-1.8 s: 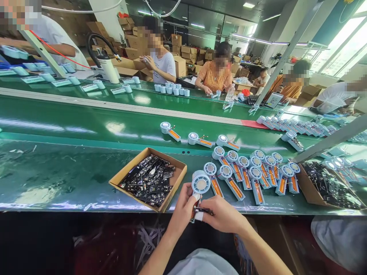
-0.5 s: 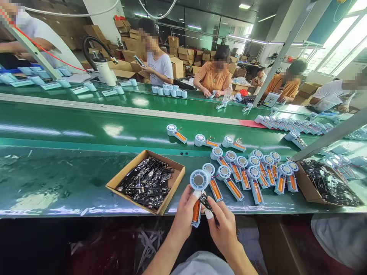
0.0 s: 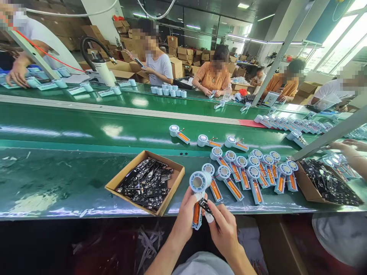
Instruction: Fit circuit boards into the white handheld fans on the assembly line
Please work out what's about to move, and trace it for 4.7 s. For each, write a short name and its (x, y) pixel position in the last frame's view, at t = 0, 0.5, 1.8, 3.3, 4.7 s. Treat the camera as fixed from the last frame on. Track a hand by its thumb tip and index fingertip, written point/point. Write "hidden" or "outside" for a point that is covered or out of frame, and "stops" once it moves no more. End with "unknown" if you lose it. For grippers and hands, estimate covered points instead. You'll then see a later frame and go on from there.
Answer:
pale blue handheld fan: (198, 194) (202, 188) (189, 179) stops
black circuit board: (205, 205) (206, 195) (183, 187) stops
pale blue handheld fan: (212, 179) (212, 179) (212, 179) (205, 192) (204, 190)
left hand: (201, 193)/(203, 187) (199, 190)/(198, 186) (163, 173)/(165, 177) (190, 203)/(193, 198) (197, 201)/(197, 213)
right hand: (211, 214)/(206, 200) (210, 205)/(206, 189) (222, 196)/(218, 185) (211, 201)/(202, 199) (203, 199)/(201, 205)

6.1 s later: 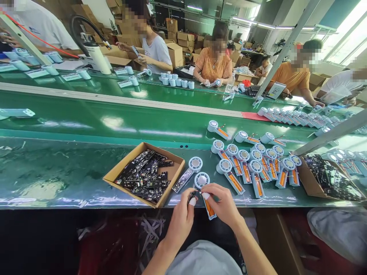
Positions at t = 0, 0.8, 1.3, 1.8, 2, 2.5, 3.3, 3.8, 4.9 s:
right hand: (206, 193)/(199, 195) (204, 193)/(198, 194) (201, 194)/(195, 195) (216, 202)/(203, 197) (210, 194)/(204, 194) (211, 186)/(205, 182) (203, 190)/(194, 191) stops

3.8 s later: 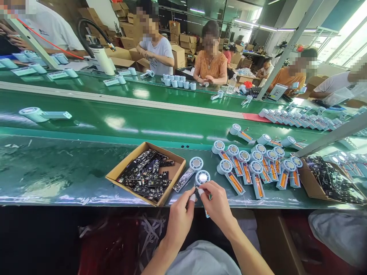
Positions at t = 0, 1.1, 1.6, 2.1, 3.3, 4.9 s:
pale blue handheld fan: (204, 188) (205, 189) (209, 186) (207, 183) (202, 185) (216, 175)
black circuit board: (192, 195) (197, 193) (218, 191) (220, 196) (205, 192) hidden
left hand: (191, 198)/(197, 190) (191, 196)/(201, 192) (197, 193)/(203, 185) (209, 192)/(209, 187) (199, 186)/(205, 185) (189, 181)/(193, 176)
right hand: (203, 191)/(197, 192) (202, 191)/(195, 193) (208, 186)/(205, 185) (207, 198)/(206, 197) (203, 193)/(210, 209) (215, 198)/(209, 183)

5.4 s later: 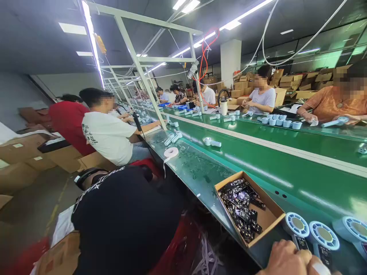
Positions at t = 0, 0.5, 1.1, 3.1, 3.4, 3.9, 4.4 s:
pale blue handheld fan: (299, 232) (302, 182) (341, 191) stops
pale blue handheld fan: (325, 244) (314, 190) outside stops
black circuit board: hidden hidden hidden (266, 202) (295, 258) (281, 264) (285, 265)

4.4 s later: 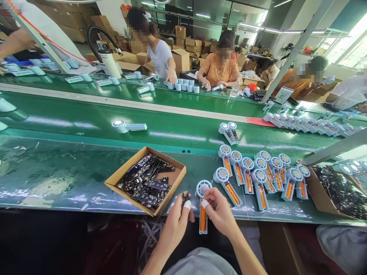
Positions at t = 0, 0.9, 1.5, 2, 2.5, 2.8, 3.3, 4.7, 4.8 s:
black circuit board: (185, 199) (183, 202) (193, 205) (195, 203) (196, 204) (196, 204) (192, 205) (192, 207) (191, 208)
left hand: (189, 202)/(192, 198) (194, 204)/(192, 204) (197, 205)/(196, 218) (193, 209)/(199, 209) (192, 206)/(196, 214) (194, 207)/(199, 213) (186, 212)/(198, 198) (191, 211)/(192, 200) (191, 212)/(195, 203)
right hand: (203, 201)/(201, 198) (201, 206)/(194, 207) (203, 202)/(196, 205) (205, 202)/(198, 206) (205, 201)/(198, 199) (205, 202)/(197, 201) (214, 212)/(206, 213) (203, 203)/(197, 205) (203, 204)/(196, 205)

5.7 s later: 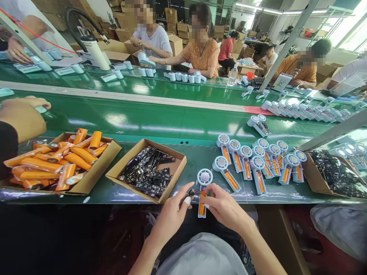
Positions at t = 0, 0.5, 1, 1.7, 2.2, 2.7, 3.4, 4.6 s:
pale blue handheld fan: (204, 189) (204, 191) (204, 191) (203, 192) (204, 191) (203, 188) (200, 185) (202, 178)
black circuit board: (189, 196) (190, 196) (192, 194) (193, 197) (217, 208) (220, 193) (205, 205) hidden
left hand: (187, 199)/(193, 184) (187, 200)/(193, 187) (188, 201)/(195, 191) (190, 198)/(201, 192) (204, 197)/(200, 187) (208, 193)/(204, 187) (202, 185)/(200, 184) (202, 188)/(200, 178)
right hand: (212, 201)/(198, 203) (204, 191)/(198, 191) (202, 193)/(196, 195) (201, 191)/(192, 194) (206, 194)/(207, 197) (213, 192)/(214, 184) (205, 210)/(208, 211) (209, 202)/(204, 182)

